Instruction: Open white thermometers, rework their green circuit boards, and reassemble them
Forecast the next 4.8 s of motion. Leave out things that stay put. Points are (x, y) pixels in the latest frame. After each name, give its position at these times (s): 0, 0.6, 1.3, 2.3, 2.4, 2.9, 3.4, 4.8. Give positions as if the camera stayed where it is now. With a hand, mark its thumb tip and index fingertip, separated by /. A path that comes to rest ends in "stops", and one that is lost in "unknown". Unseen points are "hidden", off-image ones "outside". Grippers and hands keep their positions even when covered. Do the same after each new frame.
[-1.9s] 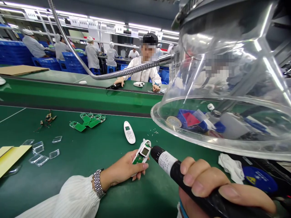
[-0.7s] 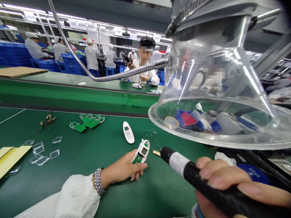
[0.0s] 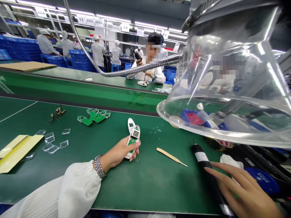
white thermometer body with green circuit board: (133, 142) (132, 144) (135, 142) (139, 141) (138, 141) (137, 141) (137, 140) (164, 148)
left hand: (142, 142)/(139, 143) (134, 133)/(140, 140) (134, 132)/(142, 136) (141, 142)/(145, 142) (141, 142)/(145, 144) (139, 139)/(143, 143) (137, 138)/(141, 140) (140, 140)/(143, 138)
right hand: (214, 181)/(201, 169) (140, 161)/(138, 166) (159, 120)/(161, 124) (134, 147)/(134, 145) (133, 148)/(134, 144) (132, 148)/(133, 145) (131, 148)/(132, 144) (164, 160)/(163, 155)

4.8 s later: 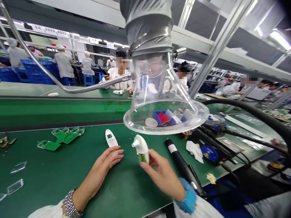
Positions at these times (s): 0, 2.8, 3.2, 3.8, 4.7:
white thermometer body with green circuit board: (142, 151) (173, 153) stops
thin solder wire: hidden hidden (156, 195) (138, 155) (137, 162)
black soldering iron: hidden hidden (225, 143) (225, 143) (241, 152)

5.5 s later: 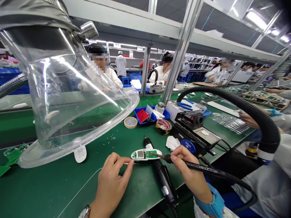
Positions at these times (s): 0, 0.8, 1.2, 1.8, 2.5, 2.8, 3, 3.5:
thin solder wire: (93, 174) (93, 175) (93, 175) (93, 179) (91, 177) (91, 178) (90, 178) (91, 181)
black soldering iron: (184, 162) (183, 163) (182, 163) (181, 163) (184, 151) stops
right hand: (172, 154)/(173, 160) (169, 154)/(171, 160) (169, 155)/(171, 159) (168, 155)/(170, 159) (172, 146)/(175, 151) (170, 147)/(172, 151) stops

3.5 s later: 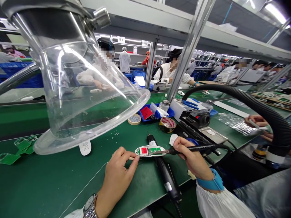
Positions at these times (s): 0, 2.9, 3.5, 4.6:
white thermometer body with green circuit board: (151, 151) (151, 151) (134, 153) (38, 213)
white thermometer front cover: (85, 145) (85, 145) (85, 145) (90, 139)
thin solder wire: (96, 173) (46, 182) stops
black soldering iron: (187, 149) (203, 120) hidden hidden
left hand: (136, 157)/(136, 159) (79, 177)/(83, 169) (110, 197)/(116, 183) (37, 217)/(60, 195)
right hand: (175, 146)/(177, 150) (210, 126)/(208, 128) (138, 162)/(138, 152) (83, 141)/(87, 140)

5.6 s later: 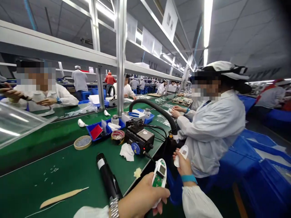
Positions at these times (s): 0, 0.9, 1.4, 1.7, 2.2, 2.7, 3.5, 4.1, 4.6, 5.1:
white thermometer body with green circuit board: (159, 180) (176, 150) (175, 169) outside outside outside outside outside outside outside
white thermometer front cover: hidden (182, 164) (182, 167) (181, 170) outside outside outside outside outside outside
left hand: (169, 193)/(164, 185) (183, 149)/(183, 151) (186, 171)/(183, 171) (89, 212)/outside outside outside outside outside outside outside

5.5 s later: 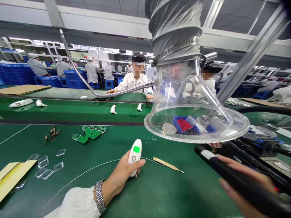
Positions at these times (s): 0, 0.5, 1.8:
white thermometer body with green circuit board: (135, 157) (128, 154) (132, 158)
black electric screwdriver: (241, 183) (179, 140) (189, 162)
left hand: (145, 159)/(140, 155) (135, 150)/(134, 147) (142, 156)/(139, 153)
right hand: (221, 176)/(225, 161) (170, 133)/(177, 130) (188, 157)/(188, 151)

